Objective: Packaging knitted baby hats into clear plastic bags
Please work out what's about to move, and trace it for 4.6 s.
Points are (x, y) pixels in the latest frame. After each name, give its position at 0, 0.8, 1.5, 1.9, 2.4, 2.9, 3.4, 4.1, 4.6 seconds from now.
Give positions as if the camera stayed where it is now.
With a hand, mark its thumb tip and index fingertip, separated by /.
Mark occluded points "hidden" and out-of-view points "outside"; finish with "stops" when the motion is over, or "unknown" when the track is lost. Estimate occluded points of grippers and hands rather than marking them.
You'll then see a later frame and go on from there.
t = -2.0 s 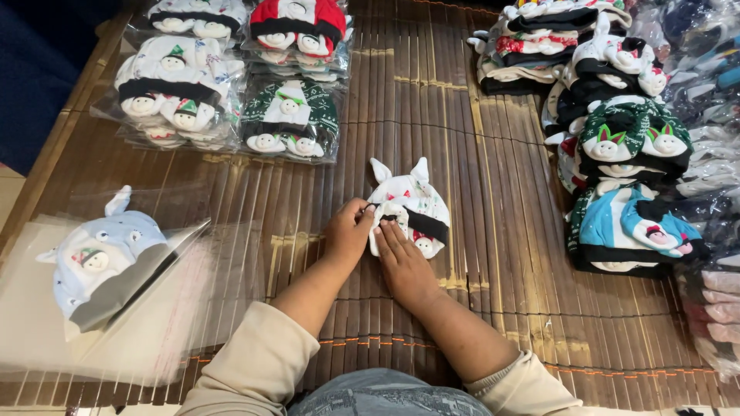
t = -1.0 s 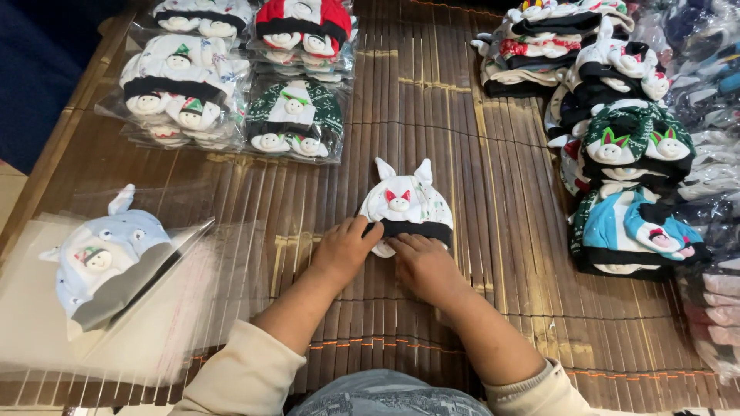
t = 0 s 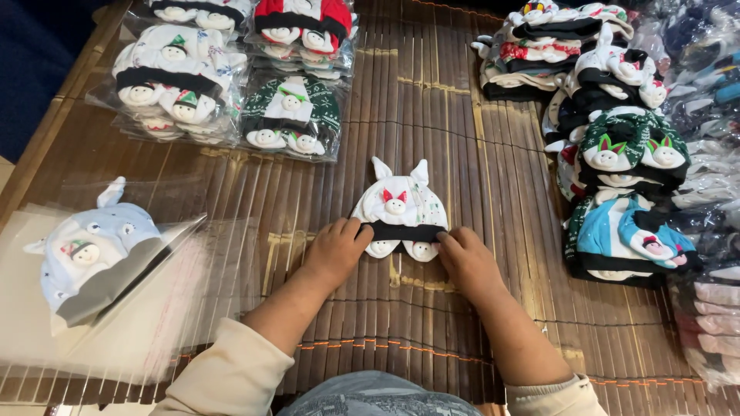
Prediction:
white baby hat set with black brim and red bow: (400, 214) (408, 215) (402, 212) (392, 213) (386, 220) (387, 222) (392, 221) stops
clear plastic bag: (148, 284) (148, 284) (148, 284) (148, 284) (131, 306) (144, 303) (191, 289) (254, 261) (282, 266)
left hand: (362, 230)/(366, 231) (391, 220)/(392, 199) (395, 222)/(396, 186) (369, 239)/(347, 199) (98, 306)/(10, 311) (111, 307)/(99, 300) (204, 317)/(199, 311) (203, 295)/(174, 257) (288, 290)/(270, 253)
right hand: (439, 248)/(438, 235) (435, 222)/(439, 215) (402, 215)/(410, 187) (411, 212)/(417, 192) (411, 213)/(411, 197) (413, 214)/(414, 198) (287, 282)/(281, 230) (324, 247)/(310, 246) (415, 218)/(437, 204)

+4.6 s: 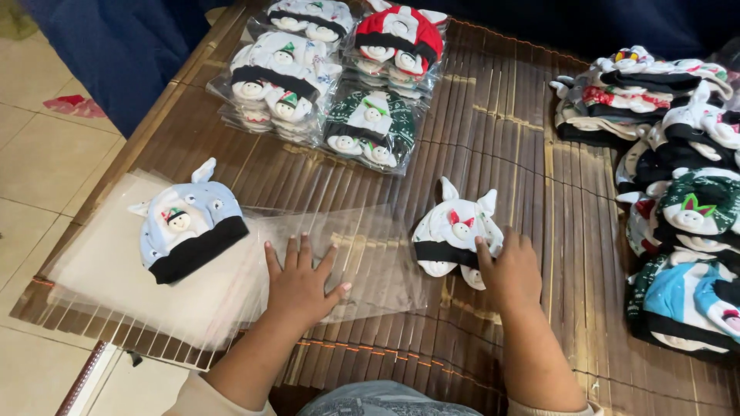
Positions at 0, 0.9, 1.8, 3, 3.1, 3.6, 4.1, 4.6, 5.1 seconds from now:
white baby hat set with black brim and red bow: (457, 237) (512, 264) (521, 262) (514, 250) (514, 252) (527, 255) (598, 277) (579, 307) (528, 332)
clear plastic bag: (347, 263) (377, 266) (379, 252) (379, 252) (379, 252) (392, 254) (457, 244) (449, 221) (455, 220)
left hand: (344, 287)/(333, 250) (392, 274)/(379, 245) (498, 284)/(511, 281) (502, 285)/(503, 261) (481, 298)/(478, 264) (448, 328)/(442, 300) (465, 310)/(476, 296) (463, 277)/(465, 272) (468, 276)/(467, 271)
right hand: (477, 241)/(499, 232) (532, 274)/(549, 258) (533, 276)/(553, 263) (501, 292)/(521, 264) (504, 292)/(521, 266) (522, 282)/(550, 267) (595, 307)/(630, 295) (587, 356)/(623, 333) (545, 374)/(555, 337)

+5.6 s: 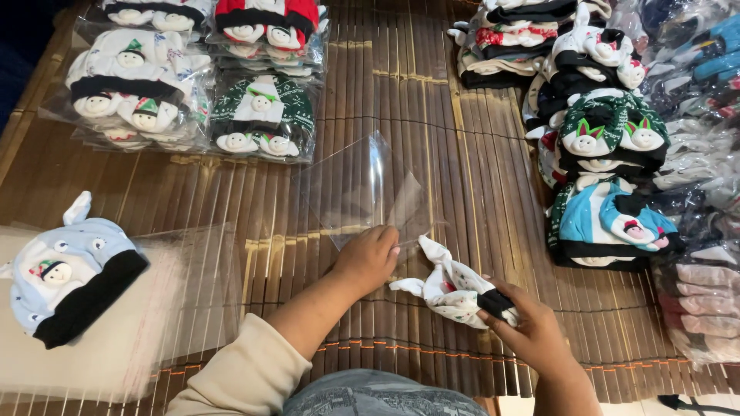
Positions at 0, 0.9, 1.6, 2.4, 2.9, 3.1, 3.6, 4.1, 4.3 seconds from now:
white baby hat set with black brim and red bow: (460, 291) (456, 259) (428, 265) (413, 244) (413, 239) (406, 231) (409, 224) (408, 219) (404, 214)
clear plastic bag: (368, 194) (368, 190) (383, 210) (392, 221) (398, 224) (395, 219) (407, 221) (403, 217) (397, 211)
left hand: (391, 249)/(391, 242) (392, 242)/(389, 238) (419, 265)/(418, 256) (431, 290)/(427, 283) (433, 290)/(431, 282) (435, 289)/(434, 283) (431, 276)/(432, 273) (434, 278)/(447, 262) (431, 279)/(450, 262)
right hand: (483, 319)/(487, 282) (469, 279)/(486, 260) (431, 301)/(442, 272) (426, 283)/(439, 258) (431, 291)/(445, 260) (435, 279)/(444, 254) (431, 266)/(439, 240) stops

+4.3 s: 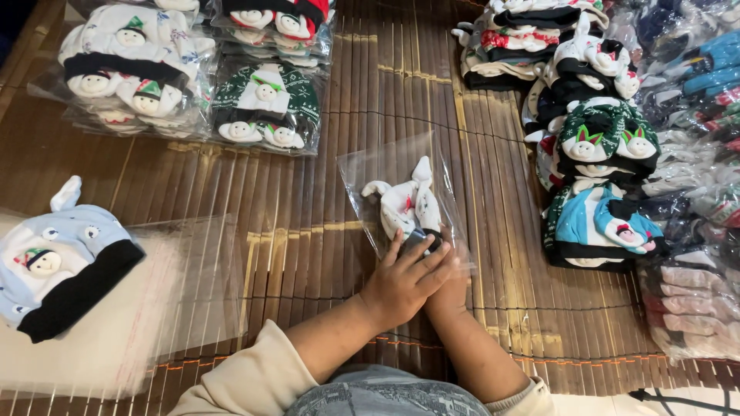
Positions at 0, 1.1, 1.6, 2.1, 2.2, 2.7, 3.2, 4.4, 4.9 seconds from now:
white baby hat set with black brim and red bow: (412, 211) (409, 204) (410, 207) (405, 194) (403, 193) (404, 191) (401, 190) (404, 201) (403, 207)
clear plastic bag: (405, 208) (411, 210) (410, 210) (406, 207) (405, 207) (408, 210) (404, 209) (400, 231) (398, 234)
left hand: (435, 277)/(456, 261) (442, 280)/(464, 261) (438, 277)/(462, 263) (436, 279)/(462, 266) (434, 279)/(460, 266) (407, 276)/(414, 241) (367, 235)/(350, 210) (401, 203)/(405, 167) (400, 204)/(402, 171)
right hand: (435, 264)/(441, 243) (427, 274)/(439, 247) (415, 263)/(406, 233) (387, 244)/(382, 215) (384, 240)/(381, 210) (438, 310)/(435, 306) (463, 221)/(461, 225) (406, 200)/(410, 168) (404, 200)/(407, 171)

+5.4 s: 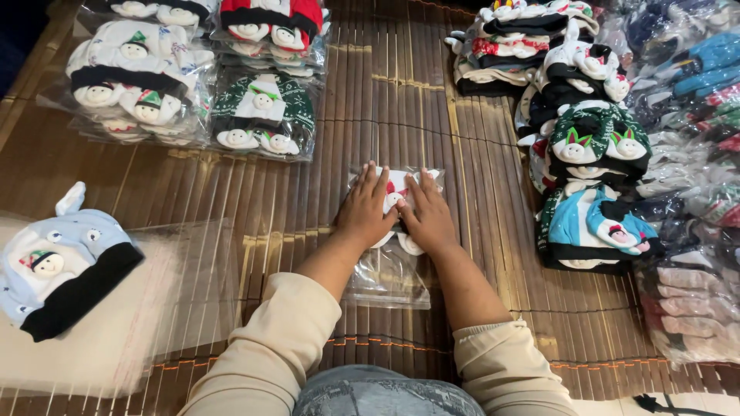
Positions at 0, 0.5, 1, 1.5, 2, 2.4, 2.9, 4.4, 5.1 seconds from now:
clear plastic bag: (392, 237) (396, 235) (397, 236) (393, 236) (393, 236) (399, 216) (399, 215) (392, 217) (397, 213)
left hand: (395, 206)/(386, 166) (346, 224)/(338, 207) (345, 250)/(342, 242) (342, 249)/(341, 245) (342, 248)/(336, 233) (342, 238)/(339, 218) (341, 241)/(349, 233) (333, 244)/(329, 222) (396, 203)/(395, 173)
right hand: (400, 203)/(408, 175) (458, 237)/(463, 229) (448, 260)/(447, 257) (448, 260)/(448, 257) (445, 261)/(446, 259) (458, 254)/(458, 251) (455, 261)/(460, 254) (441, 260)/(444, 260) (401, 200)/(404, 175)

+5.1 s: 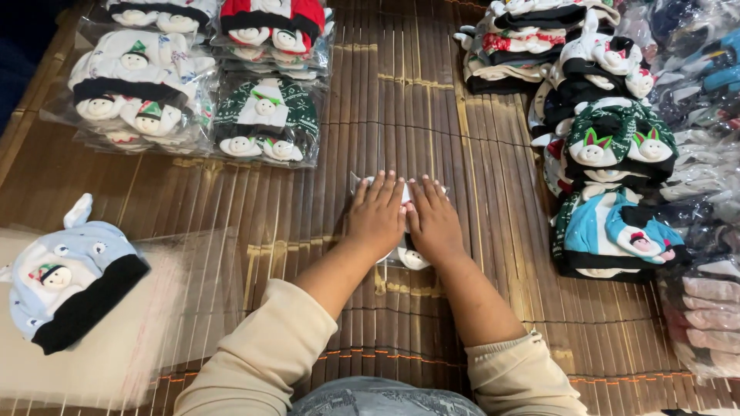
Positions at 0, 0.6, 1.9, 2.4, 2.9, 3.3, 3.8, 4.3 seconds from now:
white baby hat set with black brim and red bow: (405, 221) (402, 219) (402, 221) (402, 219) (402, 220) (393, 224) (388, 225) (389, 230)
clear plastic bag: (405, 221) (402, 219) (402, 221) (402, 219) (402, 220) (393, 224) (388, 226) (389, 232)
left hand: (403, 210)/(402, 180) (400, 210)/(399, 181) (399, 207)/(398, 180) (400, 207)/(398, 180) (398, 207)/(397, 181) (385, 193)/(375, 165) (320, 188)/(331, 176) (346, 226)/(349, 232)
right hand: (409, 207)/(411, 181) (407, 206)/(408, 180) (406, 204)/(410, 181) (407, 203)/(409, 181) (406, 204)/(409, 183) (406, 203)/(414, 180) (386, 255)/(395, 199) (384, 278)/(380, 235)

